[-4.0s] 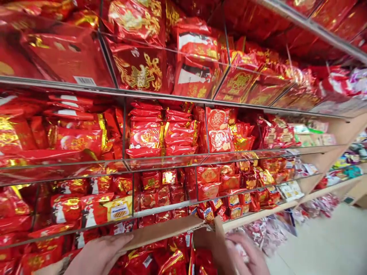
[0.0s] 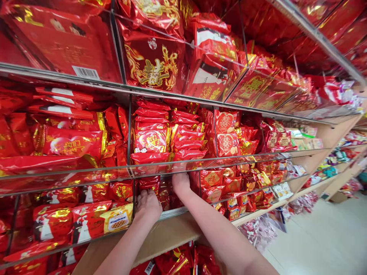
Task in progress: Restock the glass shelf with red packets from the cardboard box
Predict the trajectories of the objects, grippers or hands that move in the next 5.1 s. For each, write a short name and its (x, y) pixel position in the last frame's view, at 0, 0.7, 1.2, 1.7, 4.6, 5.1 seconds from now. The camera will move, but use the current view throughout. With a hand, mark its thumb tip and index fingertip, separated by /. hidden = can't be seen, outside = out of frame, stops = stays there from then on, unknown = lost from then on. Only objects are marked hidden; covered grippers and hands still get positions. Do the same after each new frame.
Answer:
left hand: (157, 201)/(152, 197) (155, 195)/(155, 185) (158, 202)/(155, 198) (160, 202)/(156, 202) unknown
right hand: (171, 178)/(173, 177) (160, 195)/(164, 192) (155, 197)/(158, 185) (163, 193)/(159, 181) (171, 269)/(169, 262) unknown

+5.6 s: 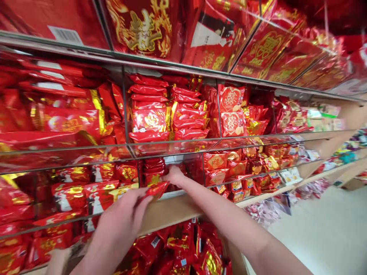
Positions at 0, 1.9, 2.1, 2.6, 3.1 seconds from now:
small red and gold packet: (156, 189) (153, 178) (153, 179) (157, 183) (157, 183)
left hand: (147, 200)/(143, 197) (160, 180)/(160, 166) (161, 181)/(160, 165) unknown
right hand: (158, 172)/(160, 175) (169, 175)/(164, 165) (190, 217)/(181, 219) (200, 265)/(193, 249) (210, 256)/(205, 243)

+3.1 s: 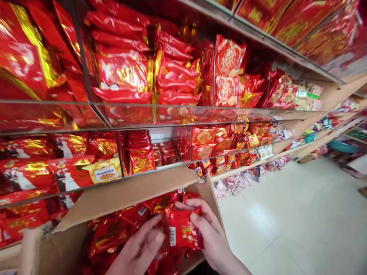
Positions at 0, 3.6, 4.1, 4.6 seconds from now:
small red and gold packet: (183, 228) (139, 165) stops
right hand: (193, 220)/(189, 210) (137, 178)/(150, 144) (142, 166)/(145, 146) (152, 251)/(156, 217)

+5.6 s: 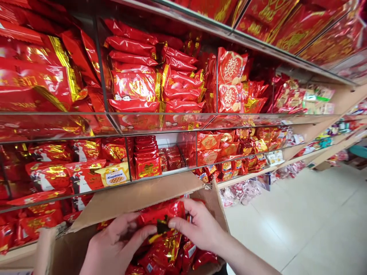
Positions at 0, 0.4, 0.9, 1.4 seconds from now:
small red and gold packet: (162, 213) (169, 139) hidden hidden
left hand: (147, 226)/(141, 215) (167, 167)/(158, 151) (164, 166)/(155, 154) (162, 166)/(153, 153)
right hand: (170, 218)/(169, 213) (166, 141)/(169, 140) (164, 137)/(167, 135) (163, 137)/(166, 135)

